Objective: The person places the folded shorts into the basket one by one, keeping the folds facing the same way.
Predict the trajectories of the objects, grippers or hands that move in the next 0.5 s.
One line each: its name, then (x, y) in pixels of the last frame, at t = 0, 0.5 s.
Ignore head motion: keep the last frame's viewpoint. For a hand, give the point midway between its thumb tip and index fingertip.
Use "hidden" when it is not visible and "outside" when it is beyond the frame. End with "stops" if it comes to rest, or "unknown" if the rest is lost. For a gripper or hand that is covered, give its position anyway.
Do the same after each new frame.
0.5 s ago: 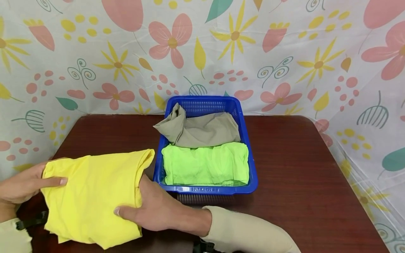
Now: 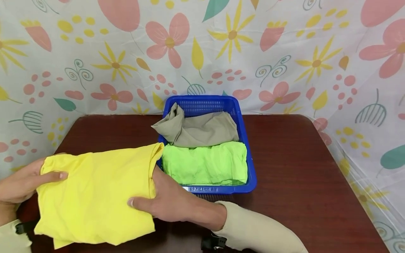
folded yellow shorts: (98, 195) (111, 184)
right hand: (135, 189) (155, 173)

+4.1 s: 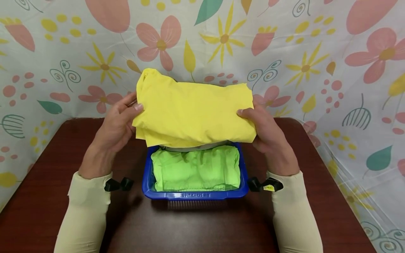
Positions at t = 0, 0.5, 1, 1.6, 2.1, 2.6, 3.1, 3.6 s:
folded yellow shorts: hidden (193, 116) (194, 119) (193, 125) (194, 131) (194, 130) (193, 131) (194, 134)

